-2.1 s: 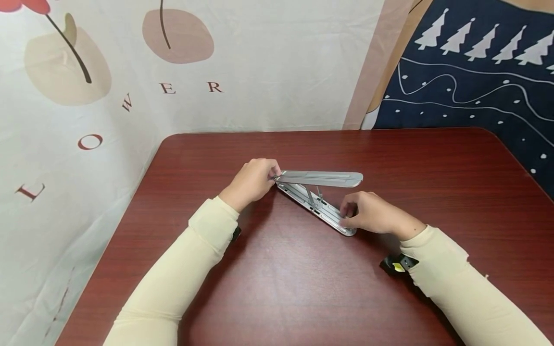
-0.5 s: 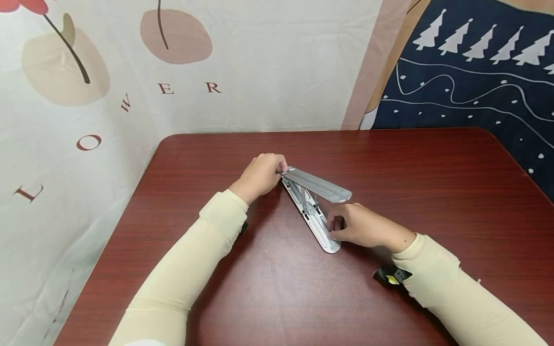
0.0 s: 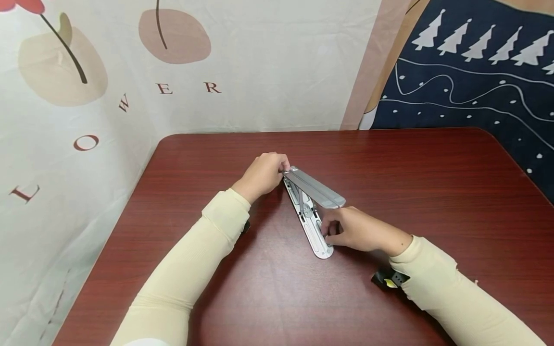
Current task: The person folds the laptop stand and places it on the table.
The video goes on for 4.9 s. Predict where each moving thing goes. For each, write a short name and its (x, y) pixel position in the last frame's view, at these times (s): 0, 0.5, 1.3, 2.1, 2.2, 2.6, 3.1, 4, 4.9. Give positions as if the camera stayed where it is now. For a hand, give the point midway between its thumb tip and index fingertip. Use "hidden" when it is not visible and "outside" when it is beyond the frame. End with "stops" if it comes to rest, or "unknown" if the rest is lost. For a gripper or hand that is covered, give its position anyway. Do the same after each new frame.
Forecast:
left hand: (276, 172) (280, 172) (286, 171) (286, 174) (286, 175) (282, 181) (283, 188) (287, 196) (289, 196)
right hand: (320, 240) (318, 244) (313, 249) (308, 251) (309, 251) (310, 248) (320, 223) (312, 194) (308, 196)

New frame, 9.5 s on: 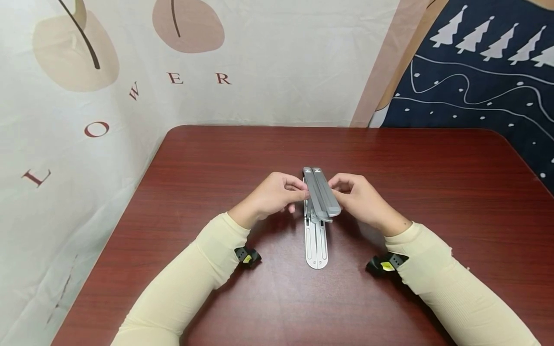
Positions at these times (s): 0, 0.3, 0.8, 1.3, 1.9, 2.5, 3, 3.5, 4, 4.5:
silver folding laptop stand: (319, 209) (318, 209) (318, 209) (316, 208) (317, 212) (316, 214) (315, 216) stops

